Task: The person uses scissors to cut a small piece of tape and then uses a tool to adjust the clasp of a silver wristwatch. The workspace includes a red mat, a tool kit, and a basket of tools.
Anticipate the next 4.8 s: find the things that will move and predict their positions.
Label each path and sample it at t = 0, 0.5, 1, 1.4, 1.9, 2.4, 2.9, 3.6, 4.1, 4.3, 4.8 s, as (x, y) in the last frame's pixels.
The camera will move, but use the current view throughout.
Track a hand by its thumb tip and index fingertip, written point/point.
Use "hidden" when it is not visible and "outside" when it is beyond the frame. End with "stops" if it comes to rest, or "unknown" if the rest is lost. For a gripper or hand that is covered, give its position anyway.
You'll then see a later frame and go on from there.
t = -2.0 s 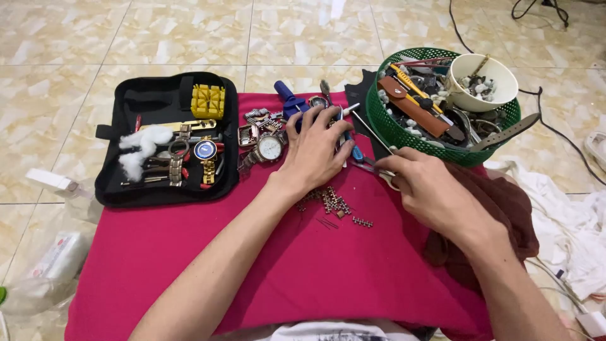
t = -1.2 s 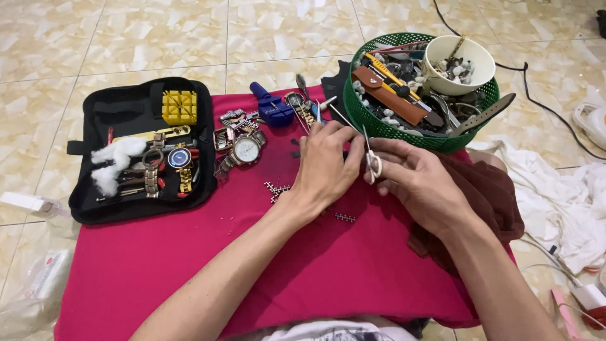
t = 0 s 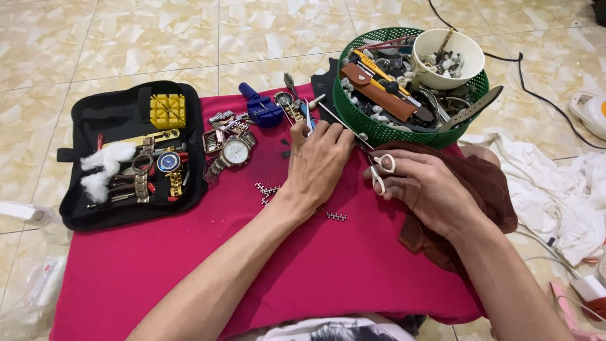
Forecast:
white-handled scissors: (378, 169) (367, 168) (366, 169) (364, 170) (364, 171) (364, 170) (362, 163) stops
right hand: (383, 160)/(368, 158) (368, 161)/(359, 156) (369, 162)/(359, 156) (367, 164)/(357, 157) (364, 169)/(359, 157) (364, 166)/(359, 152) (358, 157)/(355, 143) (358, 165)/(359, 149) (360, 155)/(367, 155) (359, 162)/(370, 157) (357, 158)/(372, 157)

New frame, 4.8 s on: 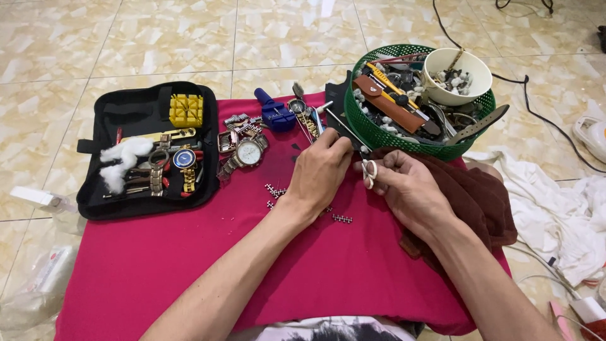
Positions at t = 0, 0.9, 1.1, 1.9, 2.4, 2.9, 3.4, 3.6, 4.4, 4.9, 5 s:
white-handled scissors: (367, 170) (365, 164) (366, 164) (366, 162) (367, 163) (365, 164) (363, 165) (361, 165) (355, 165) (363, 176) (361, 170)
small tan piece of tape: hidden hidden hidden hidden hidden hidden (328, 140) (325, 140) (336, 140) (345, 141) (345, 140)
left hand: (353, 151)/(348, 151) (351, 153)/(343, 150) (347, 155)/(344, 138) (345, 149)/(341, 147) (345, 146)/(340, 145) (339, 148)/(335, 151) (325, 150)/(329, 152) (322, 150)/(326, 152) (327, 145)/(331, 144) (338, 144)/(335, 144) (336, 143)/(335, 144)
right hand: (366, 165)/(380, 165) (364, 158)/(378, 160) (365, 156)/(378, 159) (367, 155)/(375, 160) (366, 154)/(371, 159) (365, 153)/(371, 158) (361, 155)/(370, 160) (359, 156)/(368, 160) (355, 162)/(361, 169) (375, 176)/(367, 170) (366, 173)/(357, 169)

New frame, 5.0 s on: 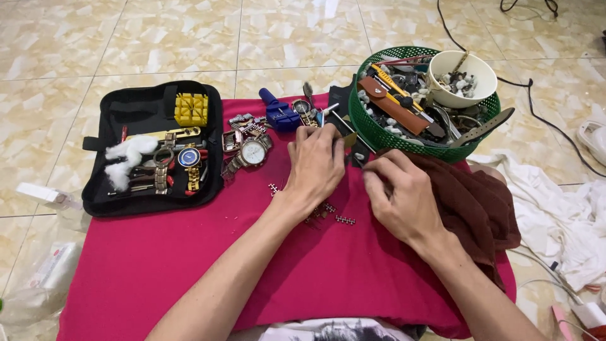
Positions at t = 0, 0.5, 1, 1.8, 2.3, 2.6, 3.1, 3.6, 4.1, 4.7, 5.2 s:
white-handled scissors: (365, 170) (355, 192) (375, 190) (308, 177) (313, 170) (315, 171) (309, 172) (305, 170) (301, 172) (293, 169) (304, 163)
small tan piece of tape: (349, 140) (354, 146) (335, 132) (286, 136) (289, 138) (287, 139) (288, 139) (291, 138) (290, 135) (281, 131) (279, 133)
left hand: (340, 144)/(339, 145) (344, 146)/(342, 146) (328, 137)/(329, 139) (289, 142)/(284, 126) (284, 142)/(285, 126) (287, 146)/(284, 128) (286, 144)/(284, 126) (290, 142)/(285, 127) (293, 140)/(287, 124) (284, 136)/(274, 122) (280, 137)/(272, 124)
right hand: (370, 173)/(362, 169) (353, 191)/(354, 175) (357, 179)/(361, 170) (304, 185)/(301, 165) (312, 181)/(312, 159) (315, 182)/(312, 162) (311, 183)/(312, 168) (311, 178)/(305, 162) (304, 180)/(309, 166) (296, 178)/(293, 155) (299, 173)/(302, 136)

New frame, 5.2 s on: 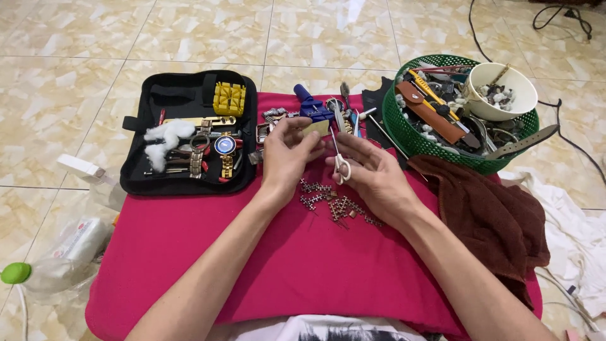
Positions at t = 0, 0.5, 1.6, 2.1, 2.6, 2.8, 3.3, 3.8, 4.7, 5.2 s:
small tan piece of tape: (316, 129) (313, 129) (317, 131) (318, 134) (321, 136) (323, 136) (325, 141) (316, 133) (318, 126) (317, 126)
left hand: (318, 133)/(310, 120) (312, 133)/(306, 119) (317, 135)/(312, 123) (319, 138)/(316, 125) (321, 140)/(318, 128) (327, 141)/(324, 130) (326, 143)/(323, 132) (315, 134)/(309, 122) (319, 134)/(312, 114) (323, 131)/(313, 116)
right hand: (335, 170)/(338, 135) (338, 171)/(331, 141) (332, 177)/(331, 144) (330, 176)/(330, 146) (332, 173)/(339, 149) (333, 174)/(347, 150) (338, 165)/(351, 149) (338, 170)/(335, 142) stops

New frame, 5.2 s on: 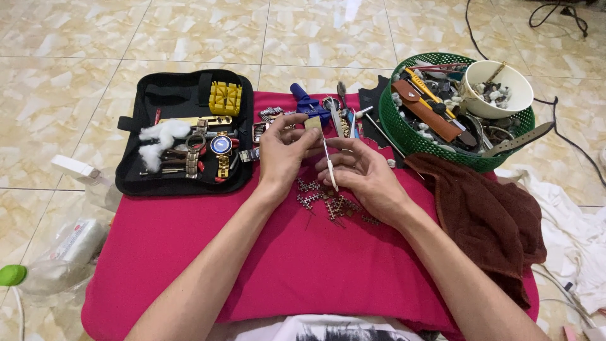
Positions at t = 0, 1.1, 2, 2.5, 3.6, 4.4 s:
small tan piece of tape: (313, 125) (312, 127) (315, 130) (317, 132) (322, 137) (321, 138)
left hand: (319, 130)/(309, 115) (322, 133)/(312, 120) (326, 136)/(317, 125) (330, 139)/(322, 127) stops

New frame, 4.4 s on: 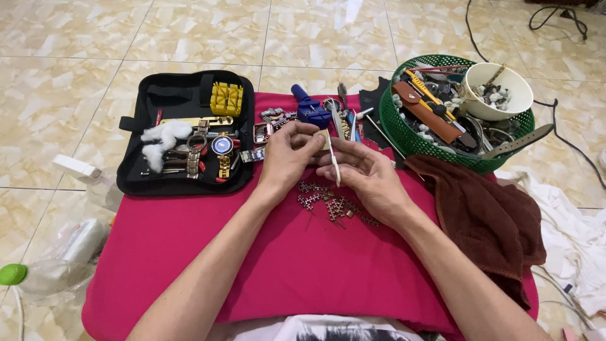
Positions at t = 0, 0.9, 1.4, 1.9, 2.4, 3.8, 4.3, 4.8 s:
white-handled scissors: (333, 160) (343, 149) (363, 137) hidden hidden (392, 149) stops
light blue tool: (358, 135) (358, 135) (358, 135) (357, 149) hidden (394, 157) (394, 157) hidden
flat gray metal tool: (337, 123) (337, 123) (337, 123) (337, 123) (350, 122) (354, 115) stops
thin white stick tool: (353, 131) (353, 131) (353, 131) (353, 131) (359, 127) (363, 122) stops
left hand: (327, 139)/(324, 131) (315, 138)/(309, 126) (323, 145)/(323, 129) (319, 144)/(324, 128) (311, 147)/(317, 133) (322, 153)/(323, 140) stops
right hand: (331, 171)/(330, 139) (341, 157)/(341, 128) (375, 175)/(364, 148) (373, 155)/(362, 139) (366, 153)/(366, 148) (329, 154)/(331, 140) stops

